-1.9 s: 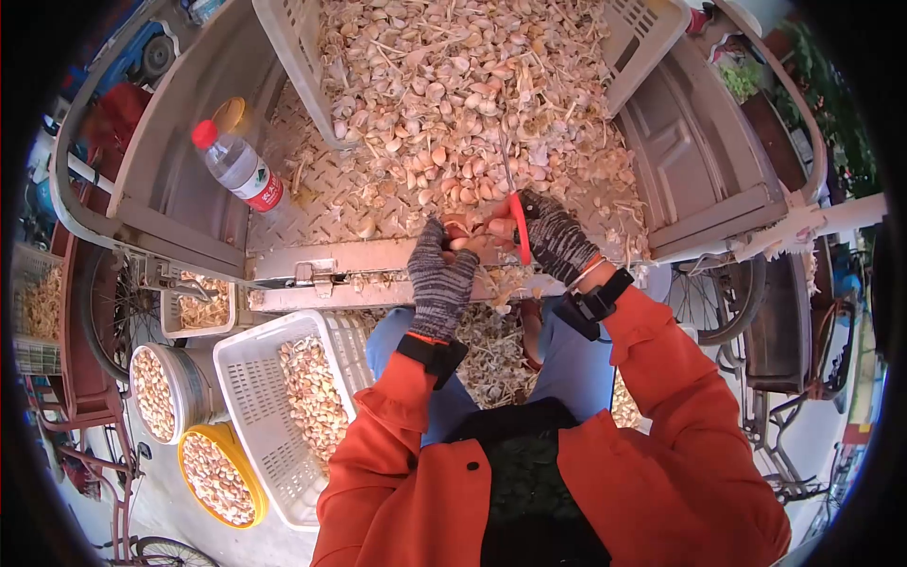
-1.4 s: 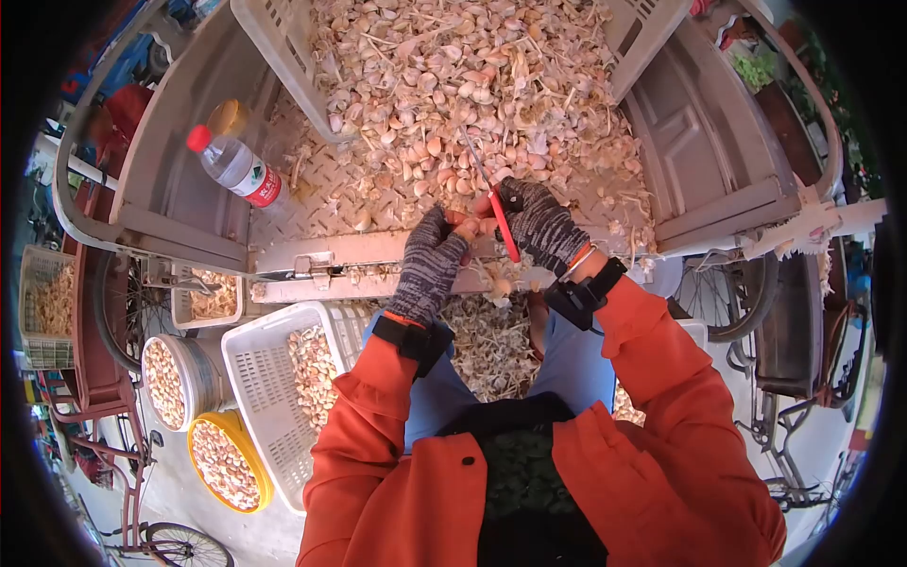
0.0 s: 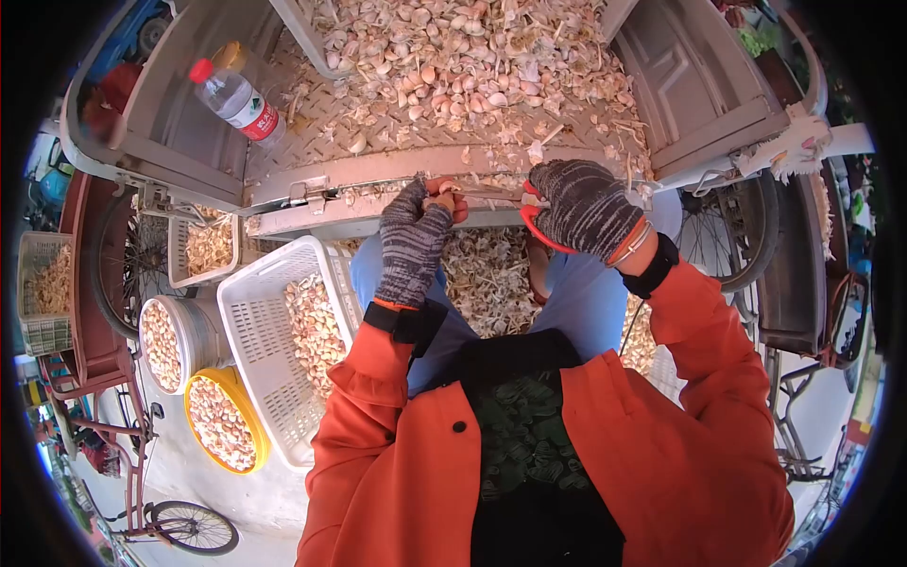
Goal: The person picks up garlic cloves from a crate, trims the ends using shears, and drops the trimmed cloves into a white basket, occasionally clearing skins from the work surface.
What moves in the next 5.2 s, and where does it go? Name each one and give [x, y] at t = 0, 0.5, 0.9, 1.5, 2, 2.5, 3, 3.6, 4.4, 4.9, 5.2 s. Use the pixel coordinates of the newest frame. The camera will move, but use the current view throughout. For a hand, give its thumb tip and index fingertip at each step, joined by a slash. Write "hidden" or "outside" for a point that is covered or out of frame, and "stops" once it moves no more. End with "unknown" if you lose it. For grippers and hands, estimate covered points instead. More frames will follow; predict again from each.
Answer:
red-handled shears: [524, 201] [514, 191] [503, 191] [512, 168] [433, 172] [540, 231] [619, 260] [664, 286] [650, 273] [613, 262] [605, 261]
handful of garlic cloves: [448, 194] [442, 174] [434, 171] [413, 171] [431, 222] [305, 333] hidden hidden hidden hidden hidden
left hand: [448, 193]/[450, 186] [442, 171]/[442, 156] [432, 167]/[432, 154] [411, 167]/[413, 154] [427, 221]/[436, 210] [308, 331]/[305, 323] [486, 285]/[498, 274] [515, 249]/[519, 243] [535, 280]/[537, 276] [488, 243]/[490, 239] [364, 152]/[347, 125]
right hand: [533, 209]/[539, 184] [520, 194]/[533, 174] [505, 194]/[520, 188] [500, 185]/[506, 186] [445, 199]/[448, 165] [550, 257]/[548, 220] [611, 267]/[621, 251] [637, 285]/[651, 273] [646, 268]/[634, 272] [607, 264]/[617, 255] [603, 269]/[613, 252]

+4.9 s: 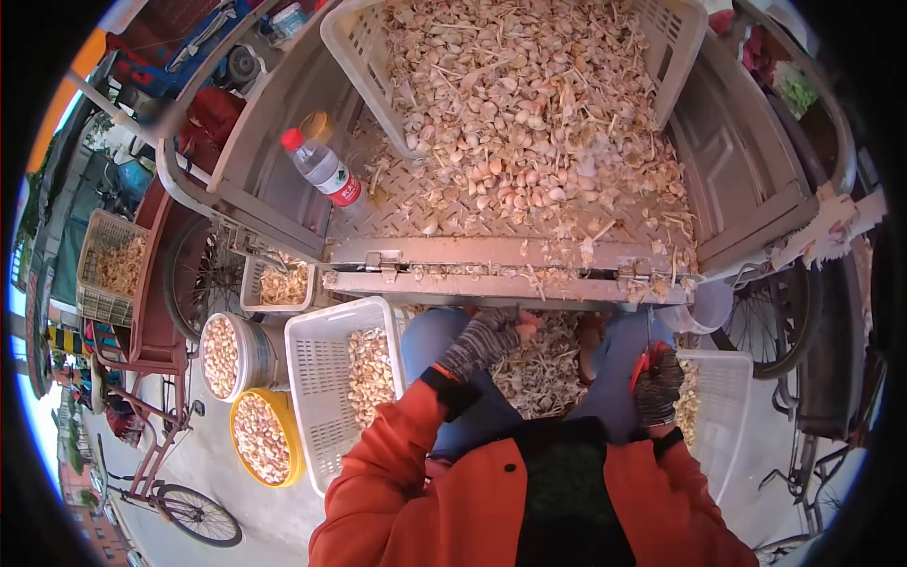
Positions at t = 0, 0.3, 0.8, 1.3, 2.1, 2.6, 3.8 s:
red-handled shears: [648, 354] [640, 354] [632, 350] [643, 358] [658, 354] [658, 217] [670, 252]
left hand: [531, 332]/[534, 328] [434, 234]/[421, 208] [485, 205]/[474, 185] [367, 342]/[360, 343] [581, 148]/[570, 119] [616, 221]/[618, 210] [619, 199]/[631, 178]
right hand: [642, 357]/[653, 349] [637, 361]/[648, 346] [631, 355]/[643, 341] [639, 367]/[651, 355] [658, 362]/[669, 349] [654, 246]/[661, 223] [667, 267]/[673, 257]

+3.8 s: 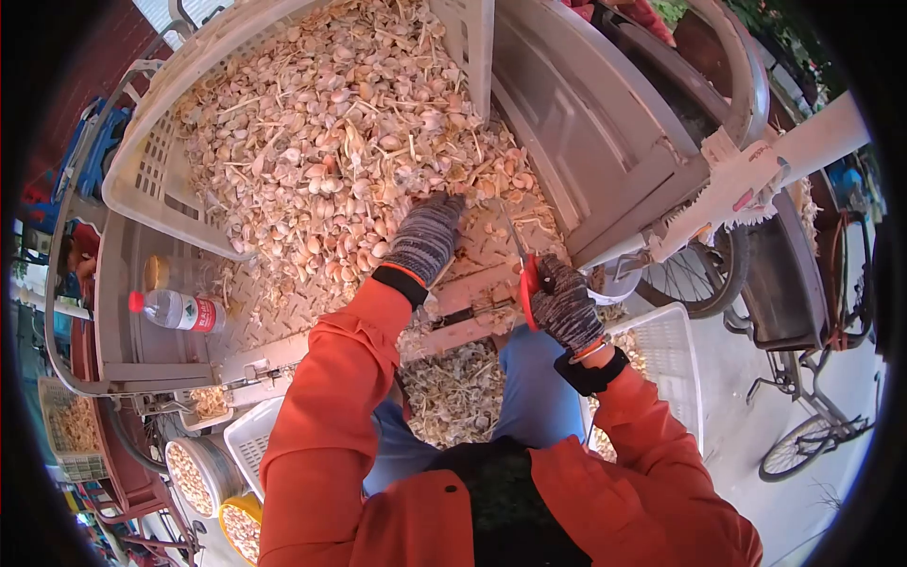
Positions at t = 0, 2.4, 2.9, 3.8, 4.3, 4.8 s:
red-handled shears: [526, 266] [454, 410] [401, 265] [391, 314] [514, 289] [507, 326]
garlic clove: hidden hidden hidden hidden [410, 207] [411, 301]
left hand: [448, 229]/[457, 197] [391, 396]/[399, 381] [281, 443]/[286, 446] [312, 382]/[339, 362] [414, 249]/[417, 218] [399, 281]/[404, 268]
right hand: [525, 286]/[531, 270] [453, 408]/[457, 416] [406, 281]/[410, 262] [376, 345]/[380, 331] [512, 310]/[515, 288] [510, 345]/[519, 319]

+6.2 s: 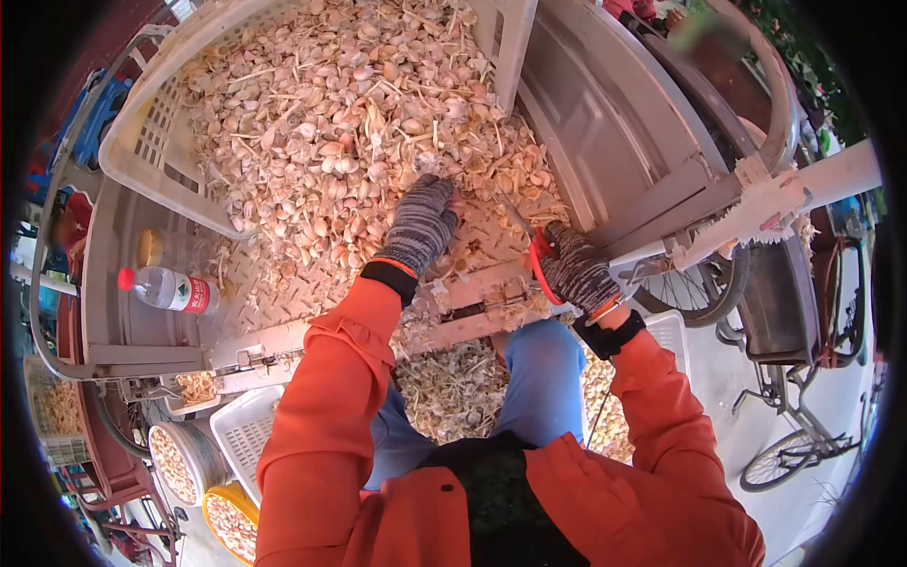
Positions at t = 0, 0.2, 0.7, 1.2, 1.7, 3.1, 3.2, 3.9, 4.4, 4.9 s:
red-handled shears: [534, 238] [523, 259] [493, 247] [399, 195] [482, 214] [441, 309] [443, 333] [441, 365] [500, 261] [554, 369]
garlic clove: hidden [453, 228] [374, 320] hidden hidden hidden hidden hidden hidden hidden
garlic clove: hidden hidden hidden hidden hidden [362, 315] [363, 333] [330, 390] hidden hidden
left hand: [452, 212]/[456, 187] [456, 235]/[461, 222] [364, 302]/[376, 298] [344, 275]/[351, 265] [403, 245]/[399, 226] [359, 319]/[361, 301] [363, 336]/[364, 317] [316, 398]/[318, 382] [265, 452]/[247, 445] unknown
right hand: [533, 247]/[543, 239] [524, 276]/[532, 255] [491, 266]/[498, 245] [401, 212]/[412, 191] [470, 246]/[470, 223] [449, 331]/[455, 298] [450, 352]/[455, 318] [426, 382]/[440, 376] [485, 278]/[508, 256] [539, 367]/[546, 348]

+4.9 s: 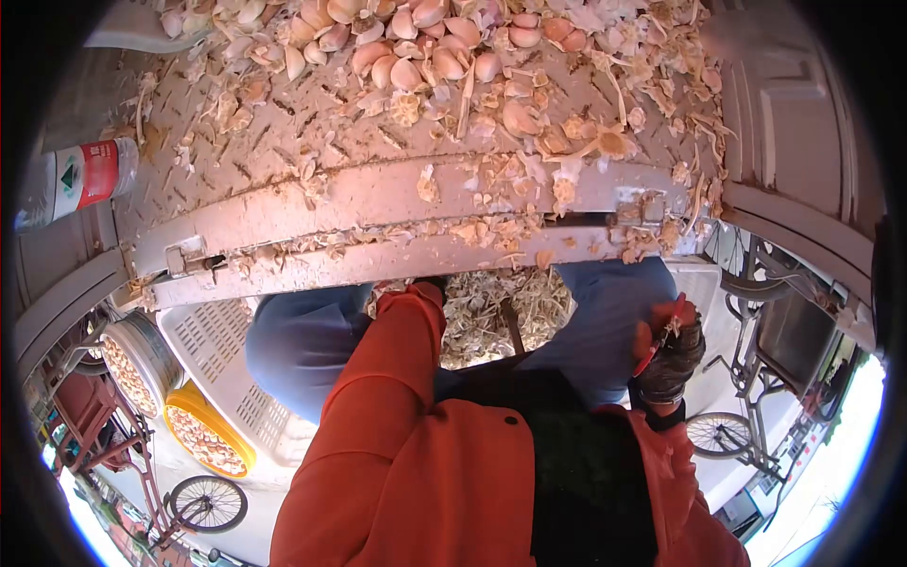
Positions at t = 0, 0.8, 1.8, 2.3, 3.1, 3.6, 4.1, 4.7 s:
red-handled shears: [663, 337] [647, 287] [654, 309] [665, 405] [660, 277] [660, 206] [604, 147] [674, 177]
garlic clove: hidden hidden [568, 163] [599, 424] hidden hidden hidden hidden
garlic clove: hidden hidden hidden hidden hidden [570, 111] [369, 74] [482, 66]
right hand: [640, 323]/[663, 307] [646, 298]/[667, 272] [649, 333]/[671, 305] [654, 427]/[683, 388] [644, 304]/[640, 285] [660, 242]/[678, 204] [621, 161]/[640, 116] [678, 205]/[689, 161]

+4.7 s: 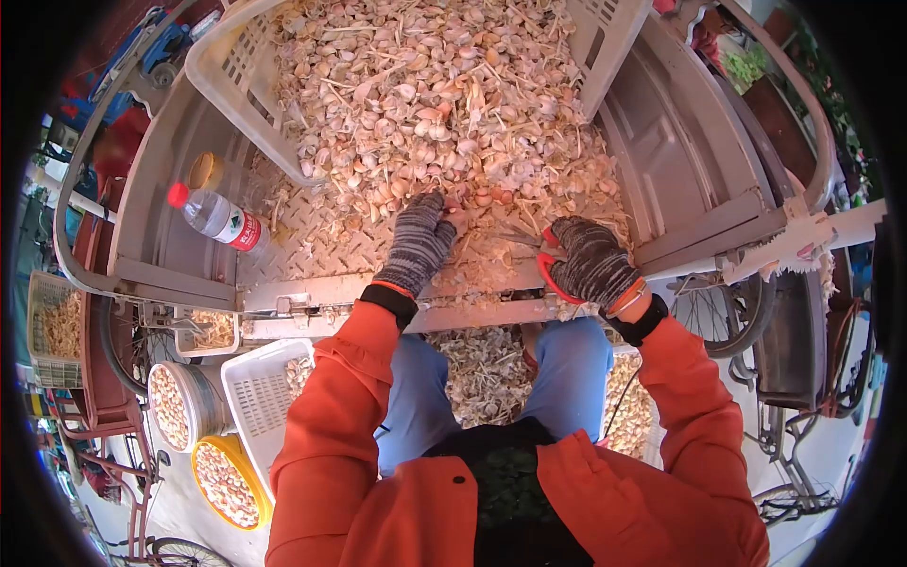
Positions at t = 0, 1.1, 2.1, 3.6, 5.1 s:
red-handled shears: [544, 247] [512, 251] [504, 271] [489, 200] [494, 212]
garlic clove: [455, 218] [384, 258] hidden hidden hidden
left hand: [450, 219]/[448, 206] [389, 258]/[396, 247] [433, 246]/[434, 232] [469, 227]/[471, 213] [418, 223]/[416, 208]
right hand: [548, 258]/[554, 237] [509, 264]/[522, 251] [506, 284]/[516, 271] [491, 213]/[501, 192] [493, 232]/[500, 211]

